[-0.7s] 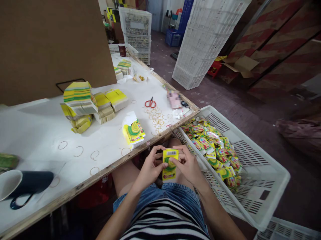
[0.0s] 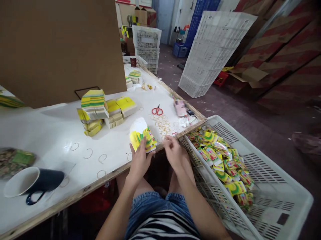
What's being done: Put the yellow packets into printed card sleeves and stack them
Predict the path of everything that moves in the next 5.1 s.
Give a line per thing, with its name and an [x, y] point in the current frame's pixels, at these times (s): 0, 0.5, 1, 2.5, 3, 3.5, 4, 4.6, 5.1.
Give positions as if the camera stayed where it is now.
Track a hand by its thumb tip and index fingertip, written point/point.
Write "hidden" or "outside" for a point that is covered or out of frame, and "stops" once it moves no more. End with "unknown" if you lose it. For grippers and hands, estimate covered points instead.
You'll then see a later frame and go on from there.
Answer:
yellow printed card sleeve: [143, 136] [151, 154] [160, 157] [173, 167] [176, 170] hidden hidden hidden hidden
yellow printed card sleeve: hidden hidden [141, 135] [141, 135] [141, 135] [142, 135] [154, 151] [168, 151] [174, 168]
left hand: [153, 151]/[147, 136] [149, 151]/[155, 145] [158, 158]/[163, 152] [172, 167]/[174, 153] [175, 168]/[175, 155] [156, 153]/[153, 139] [152, 151]/[157, 143] [168, 157]/[159, 143] [176, 175]/[171, 161]
right hand: [165, 141]/[165, 138] [160, 151]/[159, 147] [166, 160]/[165, 157] [177, 162]/[175, 154] [180, 157]/[177, 157] [158, 139]/[157, 139] [163, 153]/[164, 149] [173, 159]/[175, 154] [180, 159]/[179, 162]

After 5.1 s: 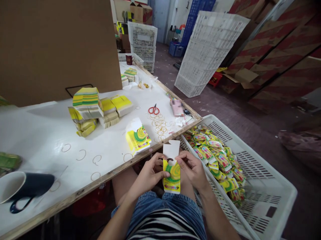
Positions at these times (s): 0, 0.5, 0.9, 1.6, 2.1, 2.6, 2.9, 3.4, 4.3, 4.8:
yellow printed card sleeve: [138, 135] [138, 135] [138, 135] [139, 136] [145, 134] [157, 158] [161, 158] [165, 154] [167, 155] [168, 160]
left hand: [173, 175]/[168, 161] [170, 167]/[170, 154] [171, 169]/[169, 155] [150, 152]/[148, 139] [142, 146]/[135, 135] [154, 162]/[161, 151] [161, 155]/[159, 148] [167, 161]/[166, 148] [164, 160]/[165, 152] [163, 165]/[164, 150]
right hand: [177, 159]/[176, 163] [174, 162]/[172, 153] [173, 161]/[173, 157] [151, 139]/[151, 137] [153, 134]/[154, 135] [163, 156]/[162, 153] [166, 158]/[167, 160] [166, 159]/[162, 157] [172, 157]/[169, 156] [173, 160]/[172, 152]

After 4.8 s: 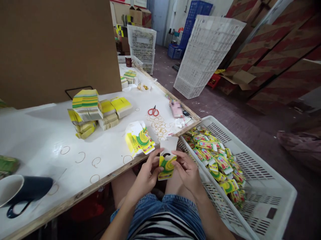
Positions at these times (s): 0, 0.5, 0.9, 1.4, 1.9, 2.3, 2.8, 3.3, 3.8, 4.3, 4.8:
yellow printed card sleeve: [168, 161] [169, 169] [170, 169] [170, 172] [172, 164] hidden hidden hidden hidden hidden hidden
yellow printed card sleeve: [140, 138] [140, 138] [140, 138] [140, 138] [140, 138] [141, 138] [159, 159] [162, 155] [168, 169] [170, 167] [170, 171]
left hand: [163, 167]/[163, 152] [167, 169]/[163, 149] [168, 167]/[169, 153] [170, 167]/[169, 155] [168, 163]/[174, 158] [149, 152]/[146, 139] [154, 158]/[161, 149] [159, 153]/[158, 149] [165, 170]/[163, 159] [168, 168]/[167, 154] [170, 169]/[168, 153]
right hand: [173, 162]/[171, 154] [175, 159]/[171, 152] [172, 165]/[171, 155] [176, 158]/[174, 156] [181, 161]/[179, 162] [155, 141]/[157, 137] [165, 155]/[163, 152] [167, 158]/[167, 160] [173, 161]/[171, 158] [178, 156]/[174, 150] [171, 160]/[171, 155]

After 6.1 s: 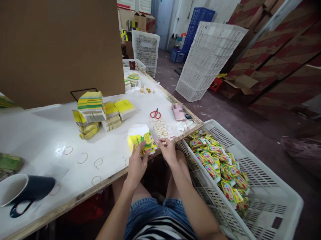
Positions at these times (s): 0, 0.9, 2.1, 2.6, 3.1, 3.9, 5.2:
yellow printed card sleeve: [142, 140] [156, 158] [169, 165] [170, 171] [169, 170] hidden hidden
yellow printed card sleeve: hidden [138, 141] [138, 141] [138, 141] [138, 141] [139, 141] [161, 160]
left hand: [149, 152]/[147, 143] [151, 156]/[159, 146] [167, 170]/[165, 156] [168, 169]/[167, 156] [168, 169]/[168, 154] [150, 155]/[146, 144] [156, 161]/[162, 151]
right hand: [157, 142]/[157, 142] [161, 156]/[161, 156] [174, 164]/[172, 153] [182, 156]/[179, 149] [171, 165]/[170, 156] [165, 144]/[163, 141] [165, 160]/[164, 156]

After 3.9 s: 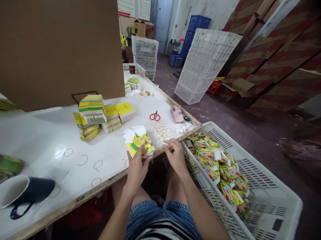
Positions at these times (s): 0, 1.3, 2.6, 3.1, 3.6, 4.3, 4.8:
yellow printed card sleeve: [139, 142] [160, 160] [164, 167] [166, 164] [169, 164] [172, 173] [171, 173]
left hand: [150, 156]/[146, 145] [156, 161]/[161, 152] [165, 170]/[170, 159] [167, 166]/[171, 160] [166, 167]/[162, 151] [172, 172]/[170, 158] [171, 172]/[170, 156]
right hand: [165, 145]/[163, 142] [165, 160]/[164, 157] [164, 172]/[165, 164] [169, 163]/[169, 157] [175, 162]/[176, 152] [183, 161]/[174, 160] [173, 167]/[173, 159]

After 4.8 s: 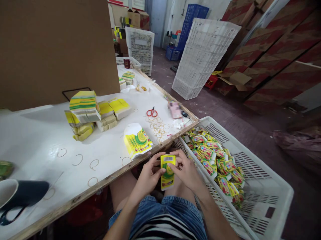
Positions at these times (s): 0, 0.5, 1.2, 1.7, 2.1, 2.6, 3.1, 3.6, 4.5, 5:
yellow printed card sleeve: [168, 171] [175, 162] hidden hidden hidden hidden hidden hidden hidden hidden
yellow printed card sleeve: [137, 139] [137, 139] [144, 140] [157, 157] [162, 154] [169, 170] [168, 169] [166, 171] hidden hidden
yellow printed card sleeve: hidden hidden hidden [136, 140] [136, 140] [136, 140] [136, 140] [136, 140] [134, 140] [153, 158]
left hand: [168, 170]/[167, 153] [165, 166]/[163, 151] [143, 151]/[136, 140] [157, 159]/[160, 153] [162, 160]/[151, 143] [167, 172]/[161, 149] [167, 168]/[167, 153] [168, 169]/[167, 153] [145, 153]/[144, 144] [149, 158]/[156, 148]
right hand: [170, 164]/[170, 156] [185, 153]/[182, 152] [156, 143]/[156, 143] [162, 159]/[162, 156] [166, 161]/[169, 149] [172, 157]/[169, 154] [170, 162]/[170, 154] [170, 158]/[167, 152] [149, 141]/[150, 139] [160, 156]/[160, 153]

